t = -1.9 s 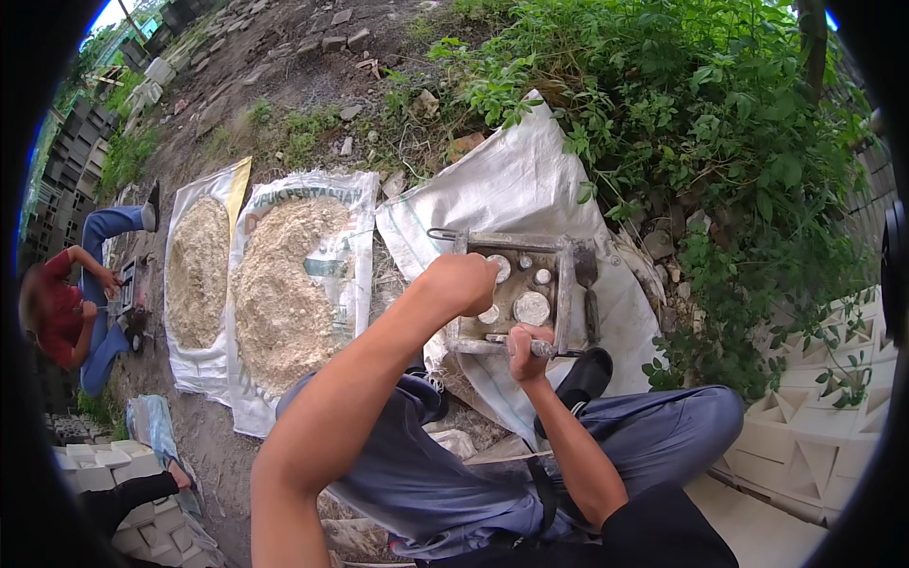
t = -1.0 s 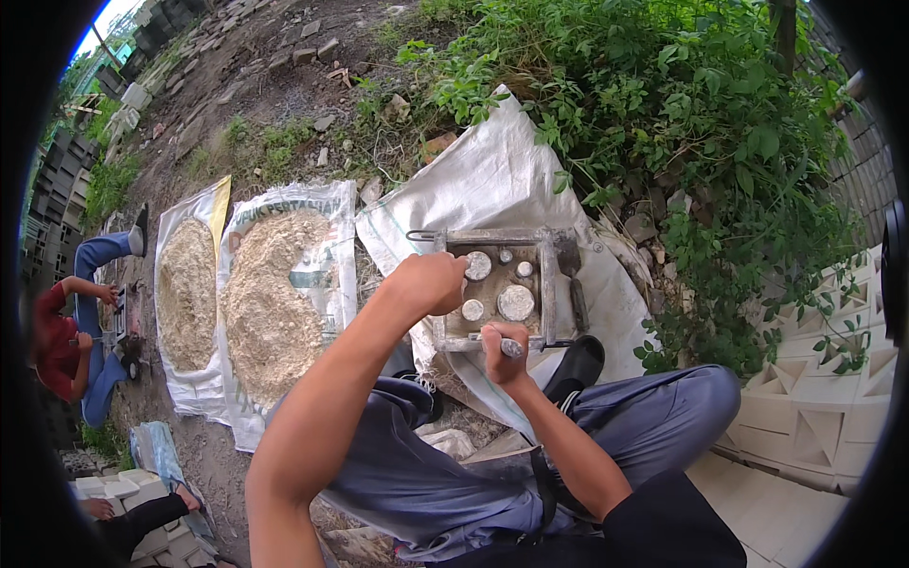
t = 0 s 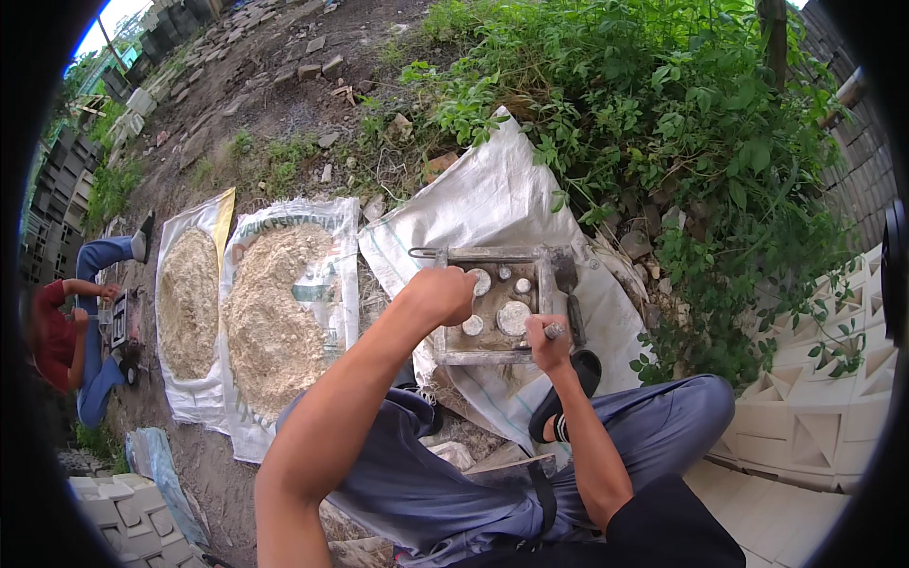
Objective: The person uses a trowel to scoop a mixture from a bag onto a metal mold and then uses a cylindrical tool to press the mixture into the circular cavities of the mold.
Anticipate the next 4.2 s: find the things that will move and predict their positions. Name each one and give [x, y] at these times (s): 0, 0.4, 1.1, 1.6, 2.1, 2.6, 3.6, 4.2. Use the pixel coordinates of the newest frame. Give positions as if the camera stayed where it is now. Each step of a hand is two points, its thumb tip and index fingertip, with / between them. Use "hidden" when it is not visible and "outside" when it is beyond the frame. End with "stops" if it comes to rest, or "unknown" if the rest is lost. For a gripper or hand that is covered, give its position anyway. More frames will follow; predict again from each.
cylindrical metal tamping tool: [545, 334] [547, 341] [511, 351] [512, 362] [492, 342] [515, 357] [557, 348] [551, 339]
left hand: [457, 296]/[462, 287] [457, 298]/[463, 285] [457, 299]/[463, 288] [461, 302]/[466, 288] [454, 301]/[461, 289] [450, 308]/[460, 294] [476, 297]/[479, 286] [472, 307]/[472, 299]
right hand: [528, 320]/[534, 336] [525, 328]/[530, 347] [497, 336]/[503, 352] [481, 345]/[488, 361] [471, 334]/[477, 351] [495, 339]/[502, 360] [536, 333]/[542, 350] [533, 326]/[539, 342]

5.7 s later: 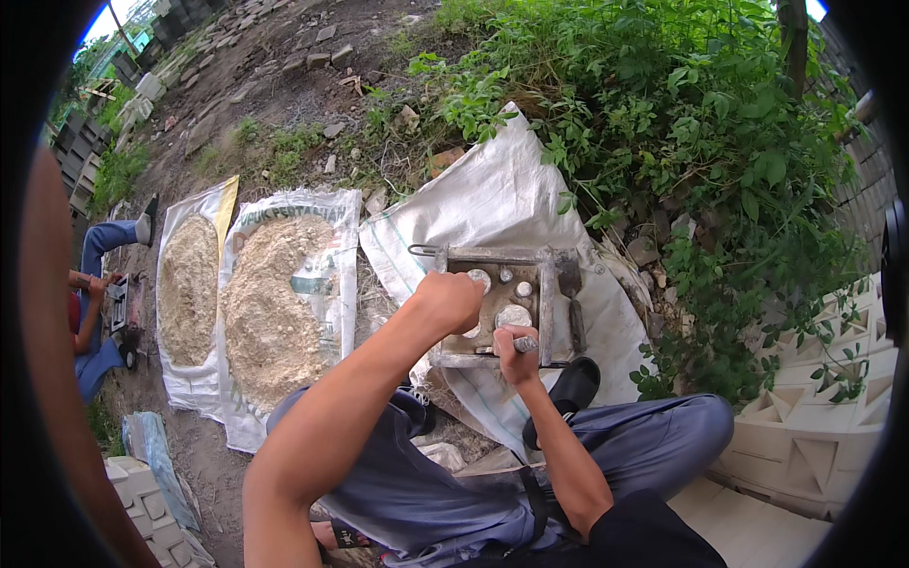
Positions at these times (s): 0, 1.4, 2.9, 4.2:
cylindrical metal tamping tool: [517, 345] [536, 357] [509, 356] [508, 363]
right hand: [499, 333]/[501, 349] [517, 339]/[522, 355] [496, 343]/[502, 362] [481, 343]/[486, 360]

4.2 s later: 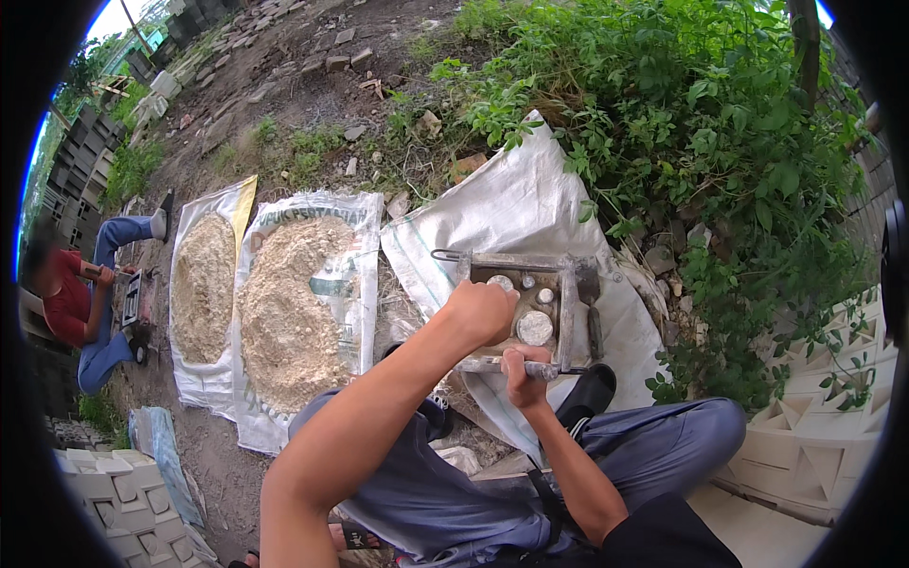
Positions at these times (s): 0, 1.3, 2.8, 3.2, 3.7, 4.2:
cylindrical metal tamping tool: [527, 368] [574, 370] [569, 379] [552, 357] [574, 366] [556, 345]
left hand: [494, 317]/[493, 304] [497, 312]/[498, 301] [506, 322]/[506, 313] [507, 324]/[505, 317] [509, 321]/[508, 313] [507, 317]/[513, 305]
right hand: [501, 348]/[505, 365] [549, 351]/[550, 367] [549, 355]/[547, 370] [542, 345]/[544, 359] [555, 343]/[552, 361] [541, 337]/[542, 354]

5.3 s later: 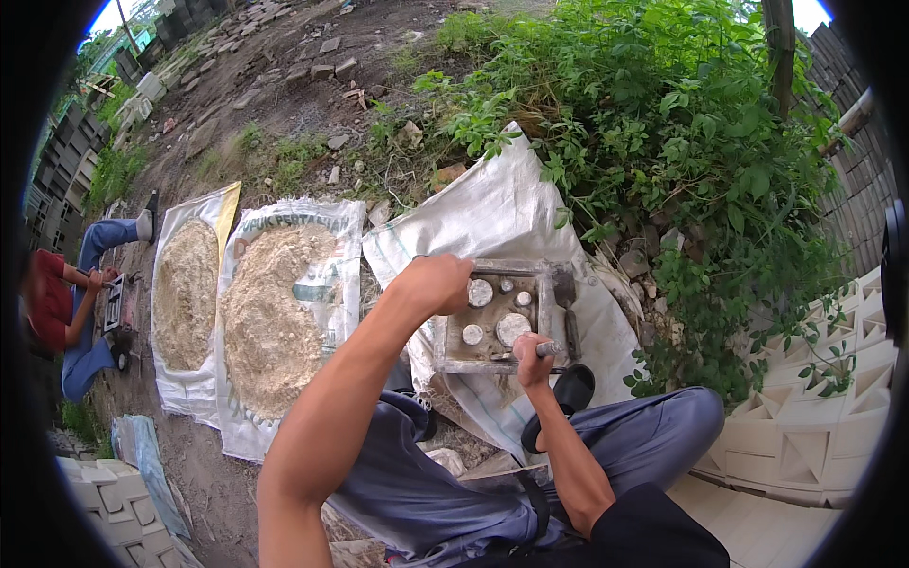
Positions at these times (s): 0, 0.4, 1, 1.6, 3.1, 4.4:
cylindrical metal tamping tool: [535, 351] [536, 359] [530, 330] [531, 344] [519, 296] [593, 303]
left hand: [462, 287]/[462, 278] [468, 292]/[474, 284] [475, 298]/[479, 288] [479, 306]/[484, 293] [476, 300]/[482, 290] [483, 343]/[489, 309]
right hand: [525, 341]/[527, 360] [514, 343]/[514, 360] [538, 305]/[530, 330] [523, 315]/[519, 336] [511, 270]/[508, 290] [587, 269]/[582, 294]

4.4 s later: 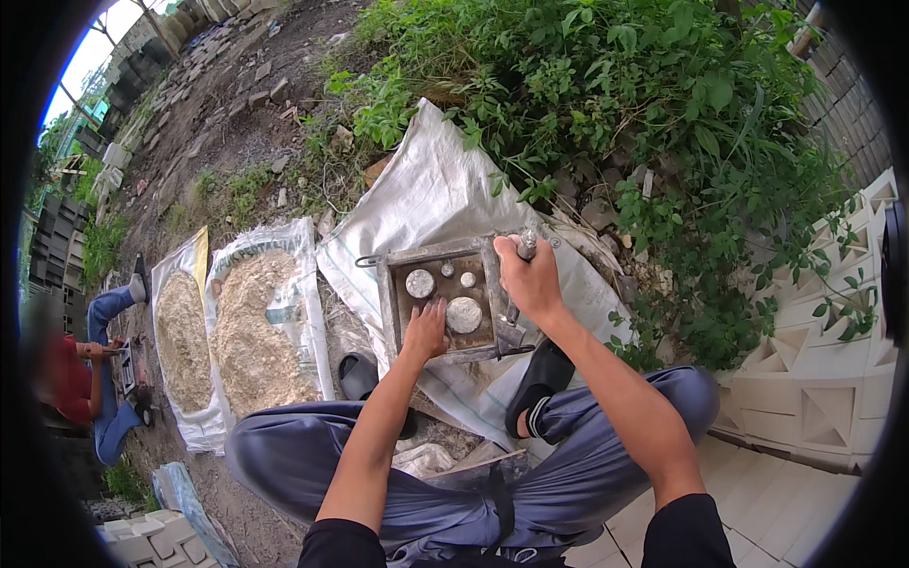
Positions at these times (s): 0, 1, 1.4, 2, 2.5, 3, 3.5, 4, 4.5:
cylindrical metal tamping tool: [518, 277] [553, 225] [538, 236] [536, 265] [532, 271] hidden hidden hidden hidden
flat-bladed metal trowel: [522, 277] [522, 277] hidden hidden hidden [539, 269] [543, 256] [499, 199] [319, 314]
left hand: [445, 332]/[443, 297] [476, 334]/[474, 329] [428, 347]/[429, 339] [436, 322]/[443, 310] [258, 318]/[255, 319] [364, 314]/[366, 303] [352, 318]/[353, 310] [239, 382]/[245, 376] [284, 410]/[273, 414]
right hand: [500, 240]/[505, 269] [544, 185]/[545, 221] [527, 190]/[529, 223] [524, 242]/[538, 240] [523, 241]/[521, 235] [556, 299]/[559, 288] [538, 287]/[553, 293] [510, 196]/[541, 186] [320, 325]/[333, 304]

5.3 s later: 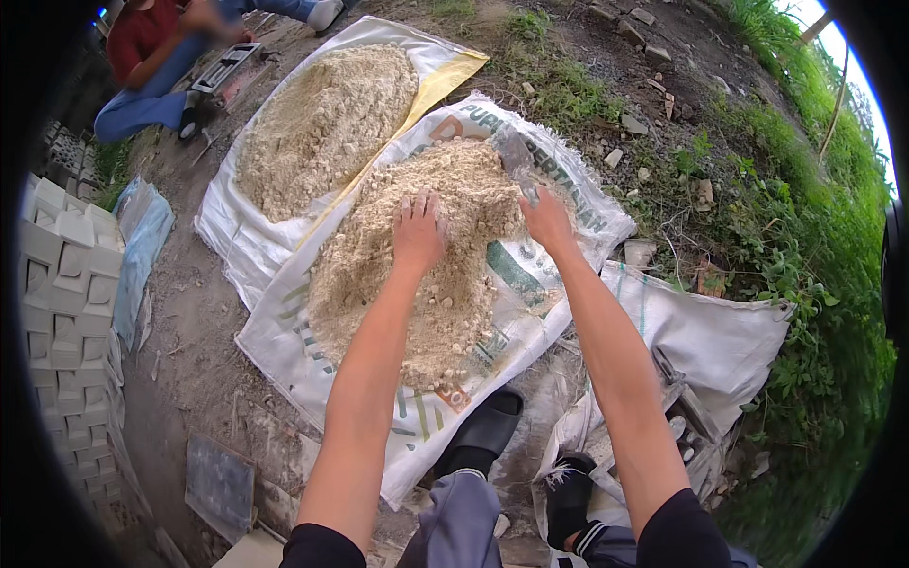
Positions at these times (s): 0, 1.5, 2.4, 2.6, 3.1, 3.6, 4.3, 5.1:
flat-bladed metal trowel: [523, 172] [472, 264] [481, 334] [432, 318] [437, 302] [423, 271] [527, 347] [691, 480]
left hand: [440, 221]/[426, 192] [397, 286]/[391, 281] [391, 267]/[375, 245] [395, 273]/[382, 250] [376, 234]/[357, 215] [399, 256]/[384, 239] [407, 258]/[427, 229] [684, 402]/[659, 385]
right hand: [523, 201]/[537, 194] [493, 309]/[500, 275] [511, 365]/[520, 343] [443, 349]/[456, 332] [450, 336]/[463, 317] [427, 299]/[443, 286] [532, 394]/[545, 365] [687, 504]/[693, 489]

